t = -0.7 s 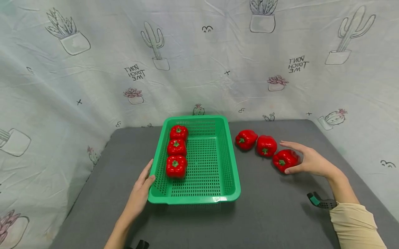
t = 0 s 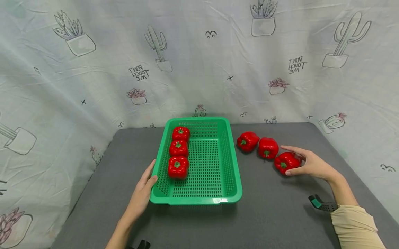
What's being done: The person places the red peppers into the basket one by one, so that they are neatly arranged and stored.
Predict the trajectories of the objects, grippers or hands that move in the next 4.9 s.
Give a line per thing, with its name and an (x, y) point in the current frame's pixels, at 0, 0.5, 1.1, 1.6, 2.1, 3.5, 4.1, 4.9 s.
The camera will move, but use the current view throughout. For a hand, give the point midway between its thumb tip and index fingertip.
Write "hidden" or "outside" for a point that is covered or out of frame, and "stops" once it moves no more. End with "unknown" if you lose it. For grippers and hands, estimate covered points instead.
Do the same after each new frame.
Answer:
red bell pepper: (288, 163) (288, 163) (286, 163) (286, 163) (286, 163) (285, 161) (283, 160) (274, 157)
right hand: (283, 160) (283, 163) (283, 164) (282, 162) (283, 161) (283, 159) (282, 158) (274, 155)

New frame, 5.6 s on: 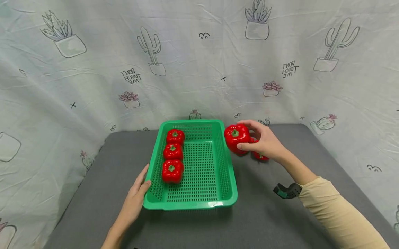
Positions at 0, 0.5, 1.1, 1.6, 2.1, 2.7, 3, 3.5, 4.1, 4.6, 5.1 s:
red bell pepper: (238, 138) (204, 125) (198, 134) (197, 134) (192, 139) stops
right hand: (237, 135) (203, 121) (198, 130) (196, 132) (193, 137) (191, 139) (190, 138) (192, 135) (201, 139) (219, 143) (247, 141)

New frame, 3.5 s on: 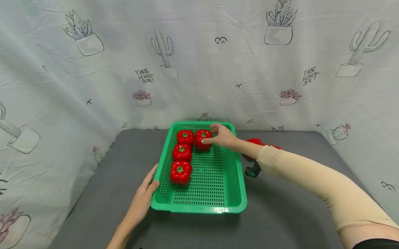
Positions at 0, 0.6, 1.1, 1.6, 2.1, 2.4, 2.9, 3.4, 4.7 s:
right hand: (204, 134) (214, 138) (232, 143) (261, 141) (278, 145) (279, 149) (275, 152) (273, 157) (270, 159)

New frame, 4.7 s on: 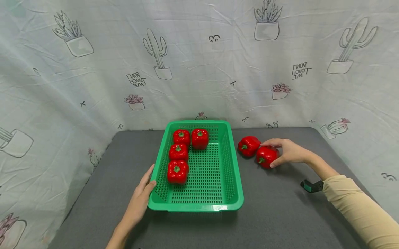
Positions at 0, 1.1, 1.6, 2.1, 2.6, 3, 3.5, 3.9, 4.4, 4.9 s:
red bell pepper: (267, 157) (269, 157) (270, 157) (271, 156) (270, 155) (260, 157) (246, 140) (215, 147) (201, 150) (201, 153)
right hand: (265, 157) (268, 155) (269, 155) (272, 153) (271, 152) (262, 152) (248, 136) (216, 143) (202, 147) (200, 150)

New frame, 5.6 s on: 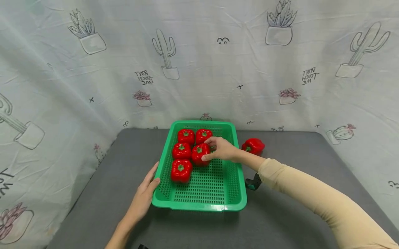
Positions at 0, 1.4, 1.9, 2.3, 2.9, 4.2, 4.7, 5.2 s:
right hand: (201, 152) (202, 151) (202, 151) (202, 151) (203, 151) (251, 150) stops

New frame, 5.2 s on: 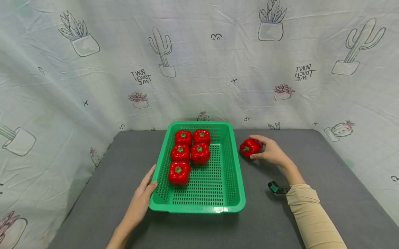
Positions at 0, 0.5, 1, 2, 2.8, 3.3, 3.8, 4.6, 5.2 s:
red bell pepper: (251, 148) (251, 148) (255, 140) (246, 135) (220, 154) (213, 165) (205, 172) (200, 172) (200, 170)
right hand: (249, 148) (249, 148) (254, 138) (248, 133) (221, 152) (213, 163) (204, 171) (200, 170) (200, 170)

